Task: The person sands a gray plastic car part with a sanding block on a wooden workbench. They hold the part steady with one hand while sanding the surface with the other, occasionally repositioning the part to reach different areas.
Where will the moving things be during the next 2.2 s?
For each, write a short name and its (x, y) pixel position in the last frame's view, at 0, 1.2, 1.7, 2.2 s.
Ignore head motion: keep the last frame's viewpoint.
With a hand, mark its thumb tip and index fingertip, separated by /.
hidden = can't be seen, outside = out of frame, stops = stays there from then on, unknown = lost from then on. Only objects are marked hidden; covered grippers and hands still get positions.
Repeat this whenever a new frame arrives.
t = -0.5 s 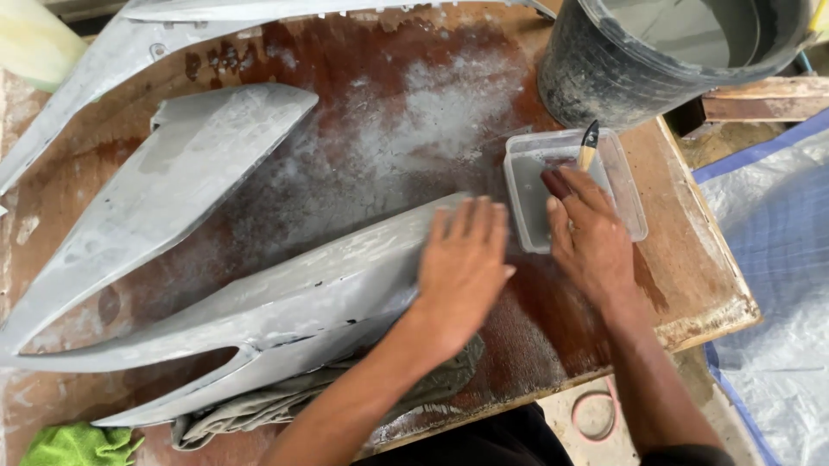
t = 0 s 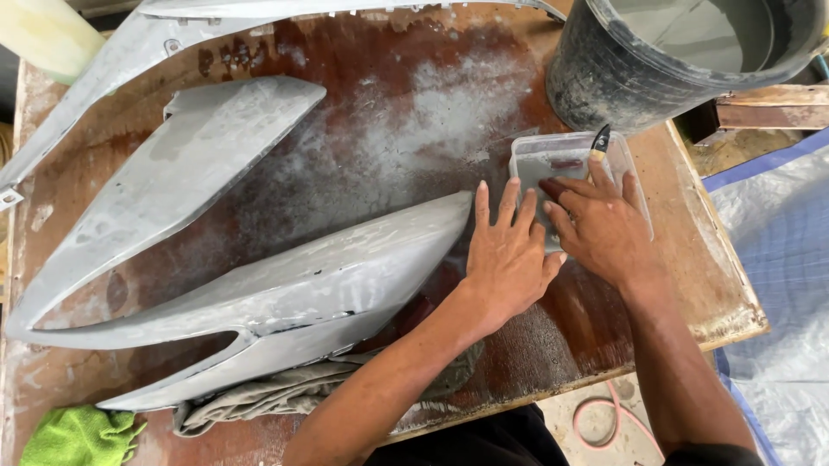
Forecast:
dark red sanding block: (552, 189) (399, 254) (383, 244) (435, 216)
left hand: (560, 252)/(532, 228) (349, 301)/(304, 253) (348, 311)/(309, 259) (349, 313)/(308, 260)
right hand: (546, 206)/(563, 215) (397, 283)/(392, 248) (379, 279)/(375, 240) (436, 236)/(425, 217)

